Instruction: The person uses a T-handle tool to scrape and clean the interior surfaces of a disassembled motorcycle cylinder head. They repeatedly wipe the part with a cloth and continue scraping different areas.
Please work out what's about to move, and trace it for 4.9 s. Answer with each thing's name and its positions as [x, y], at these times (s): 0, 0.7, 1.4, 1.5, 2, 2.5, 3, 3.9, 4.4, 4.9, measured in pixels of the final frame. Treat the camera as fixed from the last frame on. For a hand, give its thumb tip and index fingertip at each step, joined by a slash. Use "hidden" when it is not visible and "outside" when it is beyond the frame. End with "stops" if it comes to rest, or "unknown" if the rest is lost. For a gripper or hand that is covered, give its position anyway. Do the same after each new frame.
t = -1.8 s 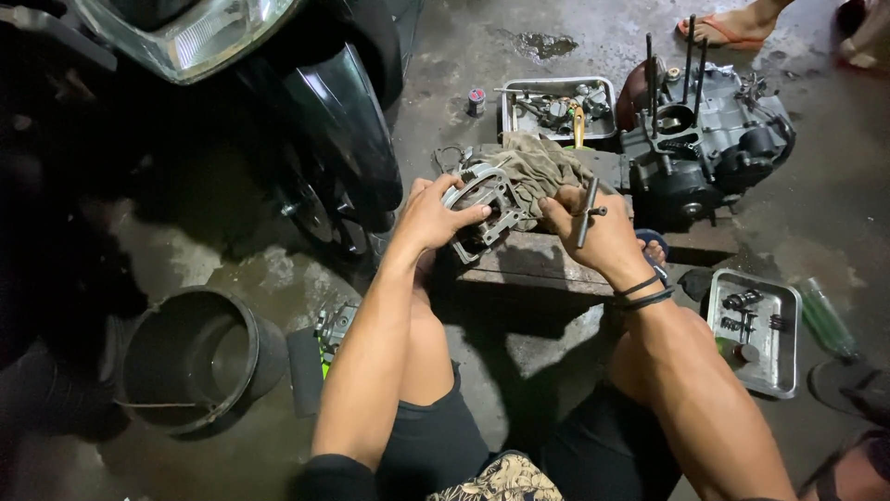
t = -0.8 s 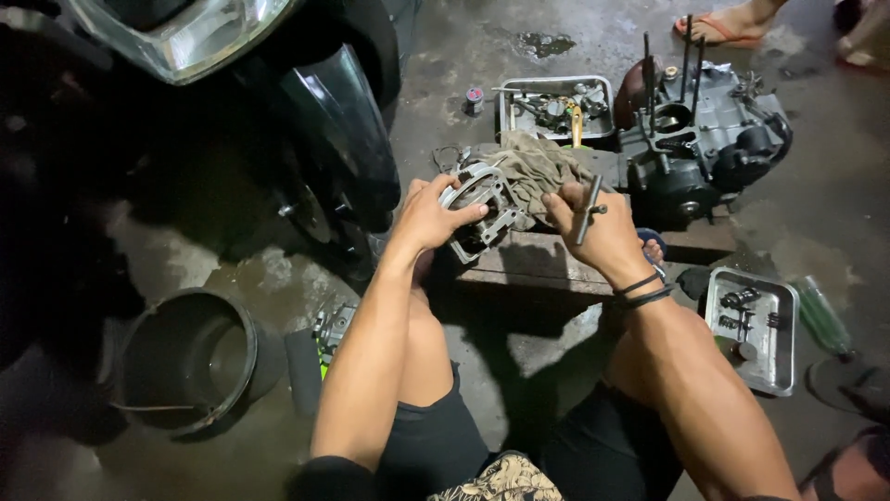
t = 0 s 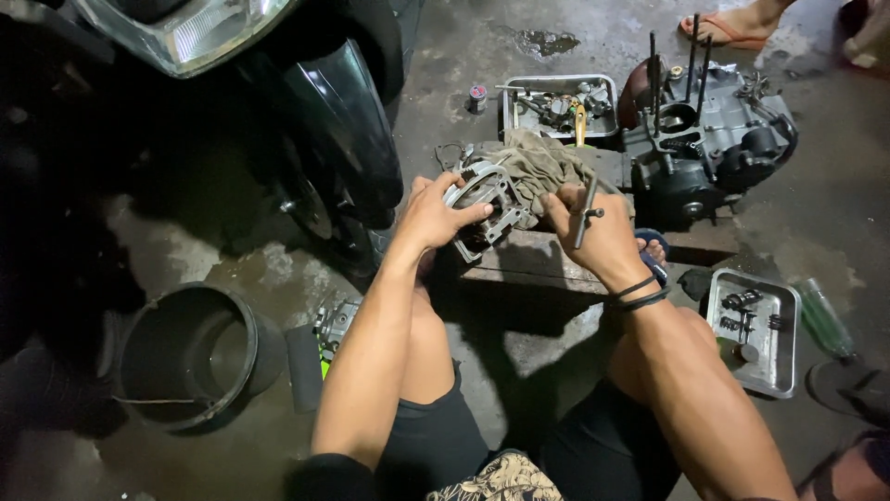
metal T-handle tool: [584, 213] [579, 213] [579, 214] [576, 215] [577, 215] [574, 217] [571, 220] [575, 222] [571, 220] [605, 216]
right hand: [551, 195]/[557, 219] [543, 202]/[548, 225] [542, 202]/[551, 223] [544, 196]/[552, 222] [542, 202]/[550, 223] [544, 197]/[552, 223] [533, 201]/[549, 223] [538, 200]/[550, 224] [537, 195]/[549, 221] [568, 198]/[574, 223]

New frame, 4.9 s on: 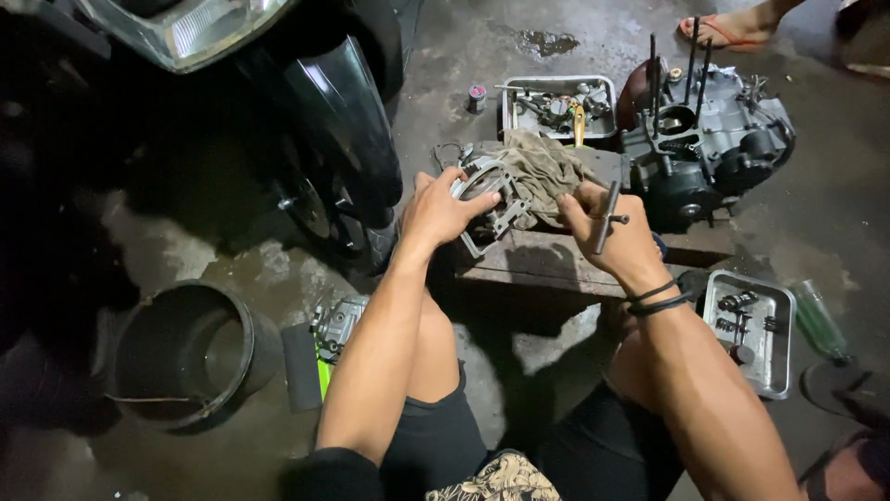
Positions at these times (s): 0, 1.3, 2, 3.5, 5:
motorcycle cylinder head: [487, 202] [503, 189] [489, 202] [479, 225] [463, 226]
metal T-handle tool: [606, 217] [600, 212] [594, 239] [586, 297] [570, 294]
left hand: [498, 199]/[468, 183] [521, 184]/[487, 157] [491, 213]/[467, 168] [475, 267]/[446, 185] [478, 254]/[429, 192]
right hand: [569, 199]/[576, 223] [560, 200]/[566, 213] [552, 218]/[559, 224] [542, 272]/[546, 268] [531, 266]/[536, 257]

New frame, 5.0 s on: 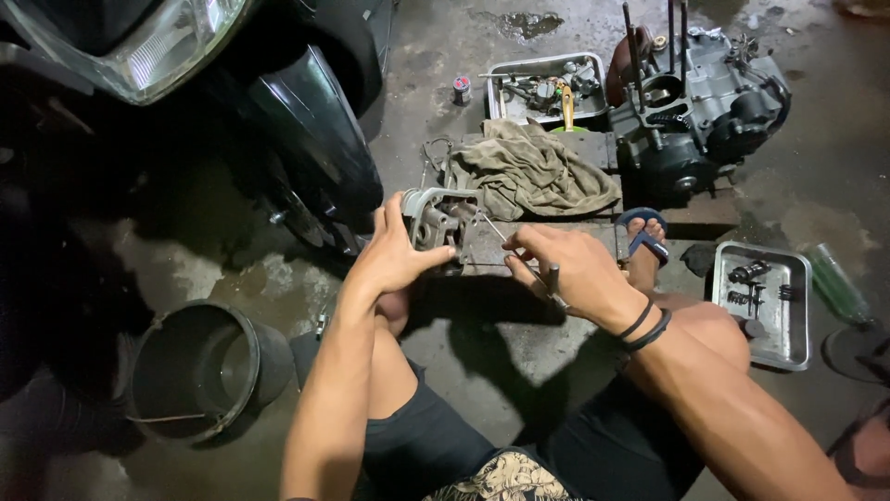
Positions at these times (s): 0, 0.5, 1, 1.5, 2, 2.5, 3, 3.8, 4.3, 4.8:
motorcycle cylinder head: [439, 225] [445, 210] [439, 209] [444, 212] [460, 209] [468, 210] [465, 212] [460, 200] [465, 202] [468, 199]
metal T-handle tool: [551, 285] [550, 289] [583, 173] [599, 189] [624, 208] [613, 233] [600, 250] [582, 229] [565, 229] [560, 198]
left hand: [456, 252]/[404, 194] [457, 219]/[406, 174] [448, 212]/[397, 176] [452, 213]/[404, 173] [477, 223]/[431, 165] [488, 231]/[444, 167] [476, 225]/[445, 162] [465, 202]/[444, 157] [472, 202]/[453, 157] [474, 198]/[454, 155]
right hand: [509, 260]/[514, 250] [524, 284]/[545, 278] [547, 200]/[548, 196] [563, 218]/[582, 226] [582, 224]/[580, 221] [589, 240]/[604, 239] [556, 231]/[566, 230] [533, 213]/[540, 218] [522, 208]/[525, 210] [522, 193]/[526, 199]

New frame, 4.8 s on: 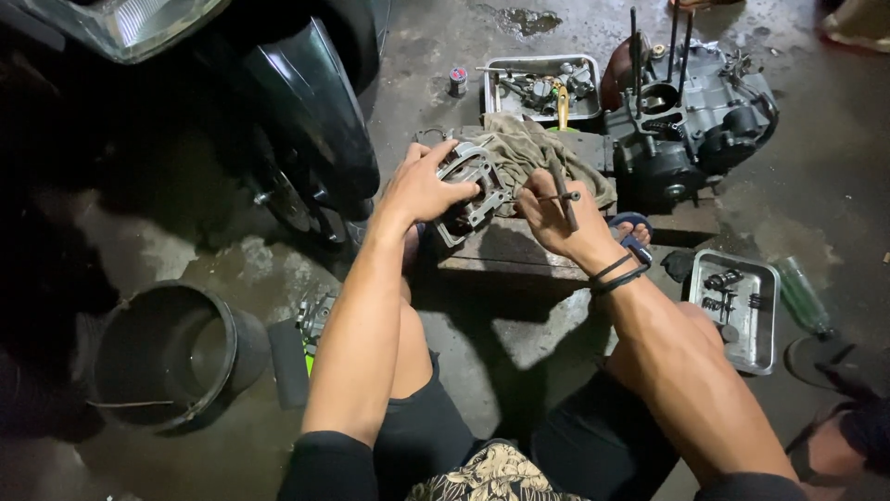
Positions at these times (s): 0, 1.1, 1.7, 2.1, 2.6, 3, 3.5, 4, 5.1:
metal T-handle tool: [563, 196] [569, 193] [577, 186] [586, 177] [581, 180] [582, 176] [575, 183] stops

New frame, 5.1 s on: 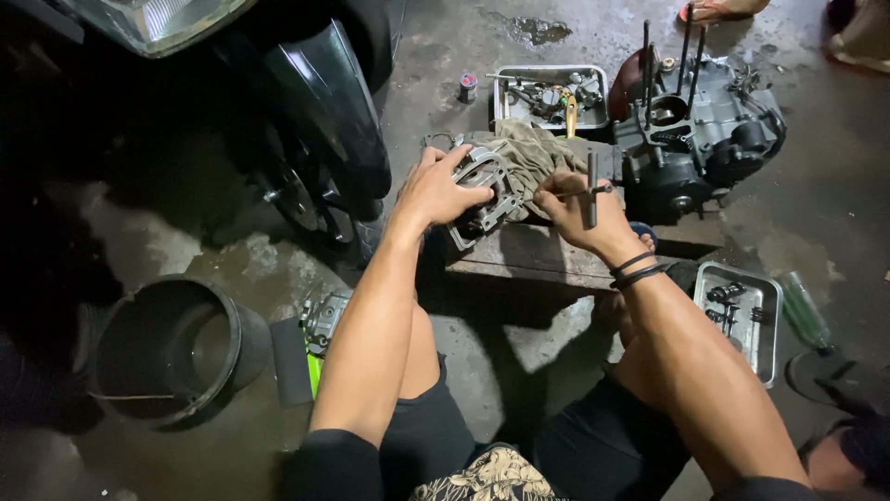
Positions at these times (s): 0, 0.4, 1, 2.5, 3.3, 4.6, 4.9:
metal T-handle tool: [591, 191] [595, 190] [575, 202] [585, 207] [583, 203] [585, 196] [588, 194]

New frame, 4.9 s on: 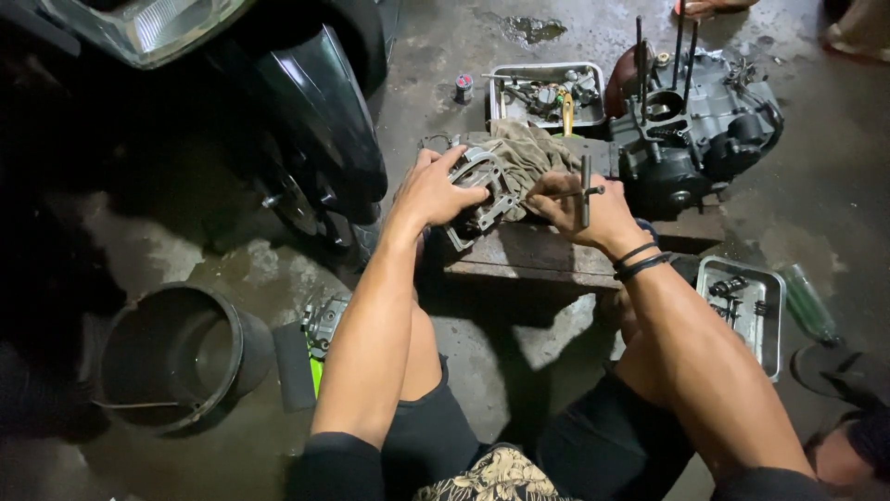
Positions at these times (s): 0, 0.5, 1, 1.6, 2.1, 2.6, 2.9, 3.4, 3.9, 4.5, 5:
metal T-handle tool: [584, 192] [586, 190] [579, 193] [547, 225] [551, 219] [557, 218] [559, 216] [558, 213] [593, 193] [585, 194] [576, 215]
right hand: [534, 199]/[541, 199] [534, 197]/[542, 204] [524, 201]/[531, 206] [522, 218]/[528, 217] [523, 217]/[526, 215] [523, 216]/[529, 211] [520, 215]/[528, 208] [523, 206]/[529, 205] [539, 199]/[540, 208] [537, 200]/[544, 206] [534, 216]/[539, 211]

